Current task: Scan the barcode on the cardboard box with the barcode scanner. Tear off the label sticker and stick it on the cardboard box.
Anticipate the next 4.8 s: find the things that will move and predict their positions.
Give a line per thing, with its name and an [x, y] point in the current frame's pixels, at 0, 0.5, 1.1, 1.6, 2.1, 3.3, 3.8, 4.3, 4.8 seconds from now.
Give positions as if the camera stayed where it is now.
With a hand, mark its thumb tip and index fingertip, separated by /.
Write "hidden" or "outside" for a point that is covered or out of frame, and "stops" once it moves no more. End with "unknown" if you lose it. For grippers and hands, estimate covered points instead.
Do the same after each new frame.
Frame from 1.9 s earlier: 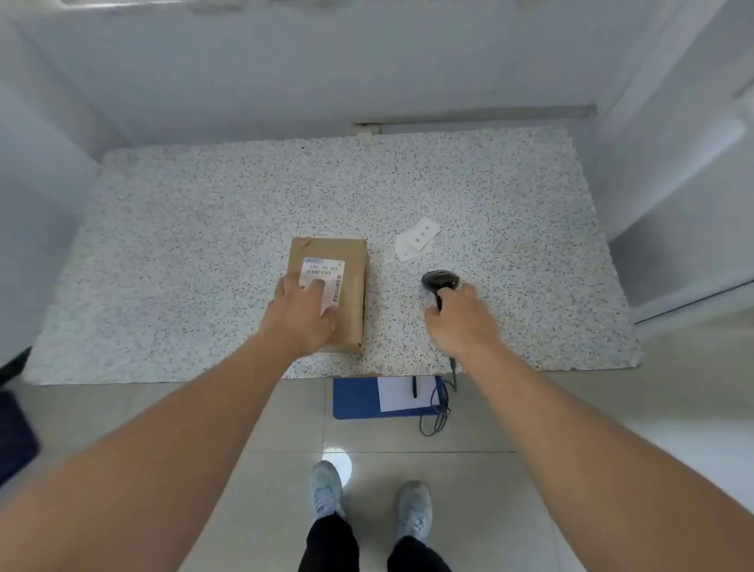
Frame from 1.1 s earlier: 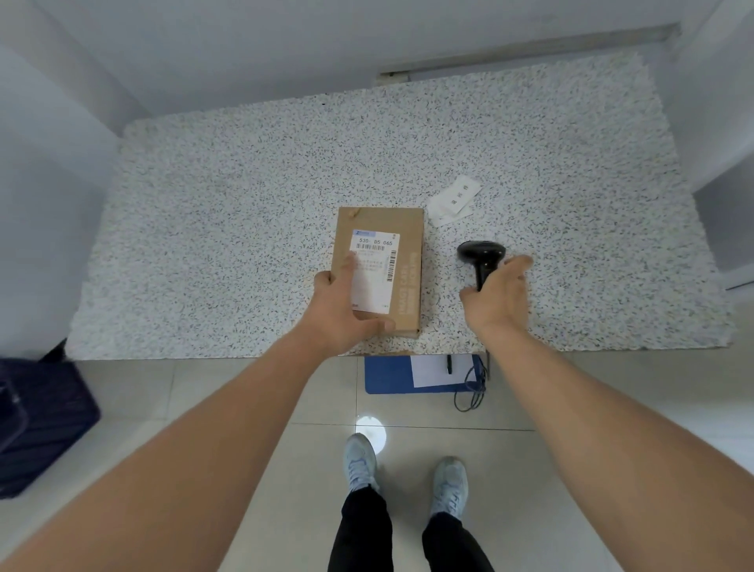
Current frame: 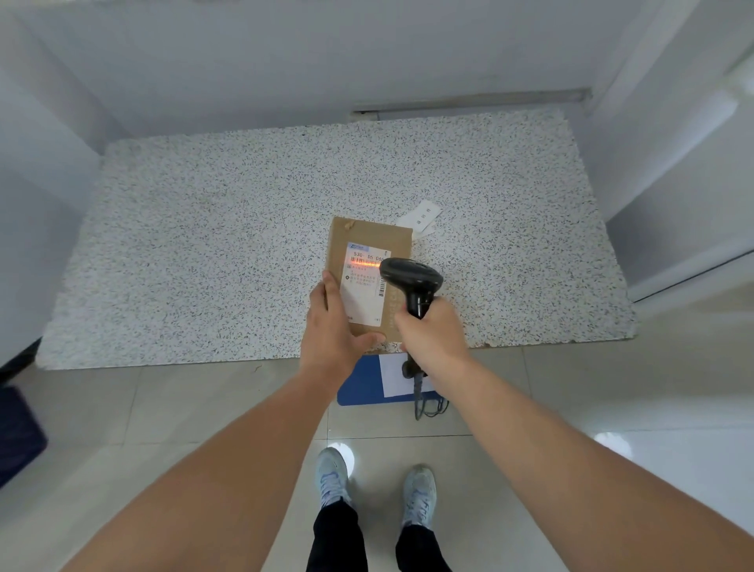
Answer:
brown cardboard box: [368, 281] [365, 277] [359, 272] stops
black barcode scanner: [416, 297] [414, 287] [458, 271] [459, 270] [462, 271] [461, 277] stops
small white label sticker: [421, 217] [421, 217] [421, 217] [421, 217] [421, 217] [421, 212] [422, 192] [429, 157] [456, 127]
left hand: [385, 336]/[325, 272] [384, 332]/[324, 269] [374, 315]/[327, 271] [376, 310]/[328, 268] [388, 263]/[366, 231] [399, 202]/[403, 201] [407, 193]/[405, 195] [419, 160]/[420, 165] [440, 130]/[441, 140]
right hand: [402, 310]/[405, 322] [400, 309]/[404, 314] [440, 286]/[460, 282] [444, 286]/[464, 281] [443, 285]/[463, 284] [418, 225]/[428, 209] [421, 191]/[425, 192] [433, 155]/[436, 149] [456, 127]/[452, 120]

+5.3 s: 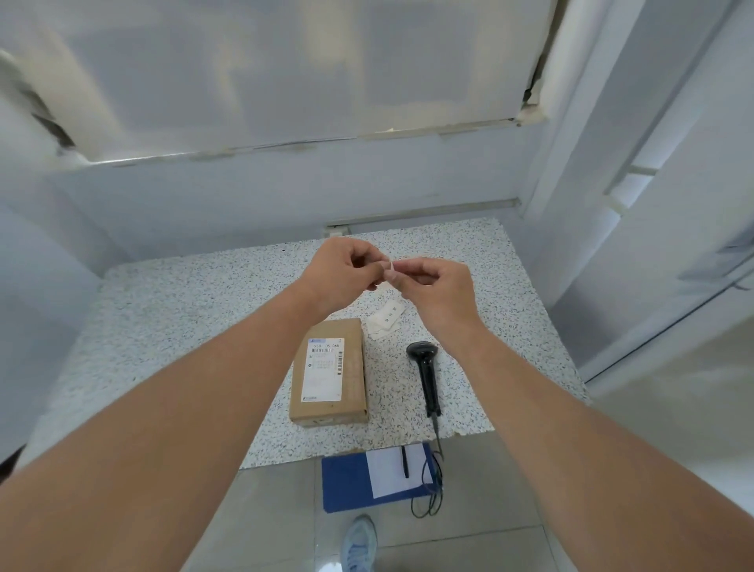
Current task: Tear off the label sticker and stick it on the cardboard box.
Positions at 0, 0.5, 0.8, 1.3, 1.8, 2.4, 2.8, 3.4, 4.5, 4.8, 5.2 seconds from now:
small white label sticker: [390, 267] [388, 285] [389, 288] [344, 325] [329, 337] [320, 334] [329, 330] stops
translucent sticker backing paper: hidden hidden hidden [321, 330] [295, 362] [268, 394] [268, 394] [268, 394] [268, 394] [268, 394] hidden
left hand: [385, 266]/[385, 269] [382, 283]/[384, 285] [380, 287]/[382, 291] [302, 331]/[296, 340] [259, 366]/[249, 374] [322, 325]/[318, 338] [317, 335]/[315, 340] [308, 333]/[307, 335] [311, 328]/[311, 330] stops
right hand: [388, 275]/[393, 268] [388, 289]/[388, 281] [395, 288]/[392, 282] [366, 321]/[362, 320] [342, 338]/[341, 342] [331, 336]/[334, 343] [321, 343]/[327, 350] [348, 327]/[347, 331] [346, 322]/[344, 329] [344, 322]/[341, 330] [344, 321]/[345, 326]

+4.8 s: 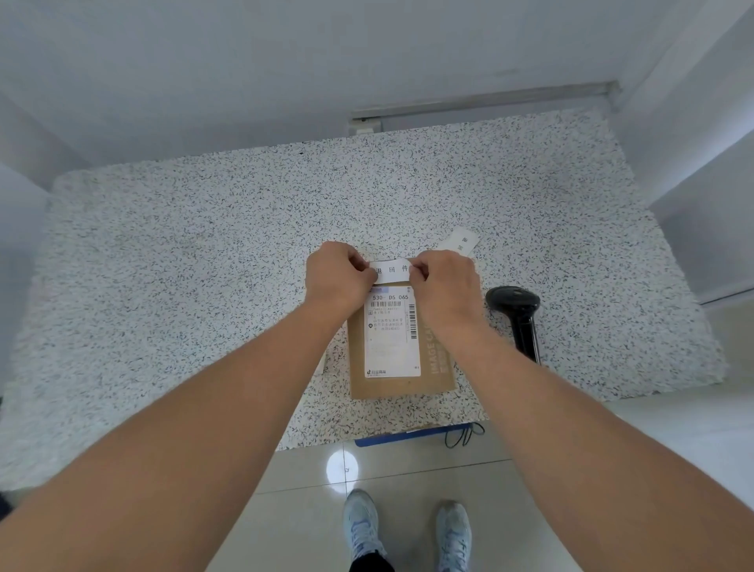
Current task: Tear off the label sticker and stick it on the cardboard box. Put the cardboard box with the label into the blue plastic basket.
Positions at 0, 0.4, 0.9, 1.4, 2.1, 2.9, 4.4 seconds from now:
brown cardboard box: [398, 328] [398, 328] [398, 328] [398, 328] [398, 328] [398, 326] [392, 234]
small white label sticker: [391, 271] [392, 271] [393, 269] [391, 271] [393, 270] [395, 275] [402, 102]
left hand: [370, 270]/[368, 274] [371, 270]/[369, 274] [369, 271]/[364, 273] [371, 254]/[352, 266] [376, 270]/[337, 278] [380, 318]/[360, 281] [381, 341]/[342, 230]
right hand: [418, 264]/[411, 275] [417, 262]/[414, 268] [418, 266]/[419, 265] [402, 251]/[420, 254] [398, 266]/[422, 254] [423, 306]/[422, 286] [408, 332]/[439, 234]

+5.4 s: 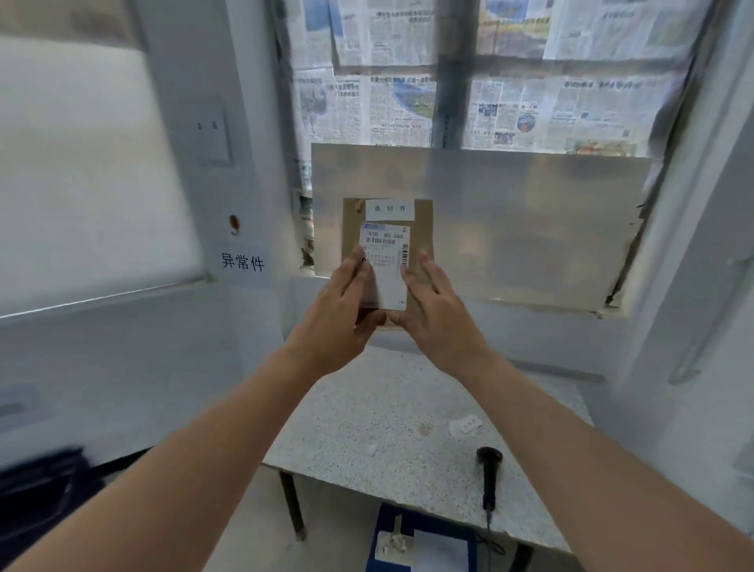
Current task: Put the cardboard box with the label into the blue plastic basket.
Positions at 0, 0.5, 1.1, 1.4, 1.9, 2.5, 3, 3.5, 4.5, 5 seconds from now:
brown cardboard box: [388, 262] [184, 268] outside outside outside outside outside outside outside outside
small white label sticker: [390, 210] [174, 204] outside outside outside outside outside outside outside outside
left hand: [380, 311]/[363, 260] [183, 333]/[158, 270] outside outside outside outside outside outside outside outside
right hand: [395, 313]/[408, 267] [199, 329]/[218, 270] outside outside outside outside outside outside outside outside

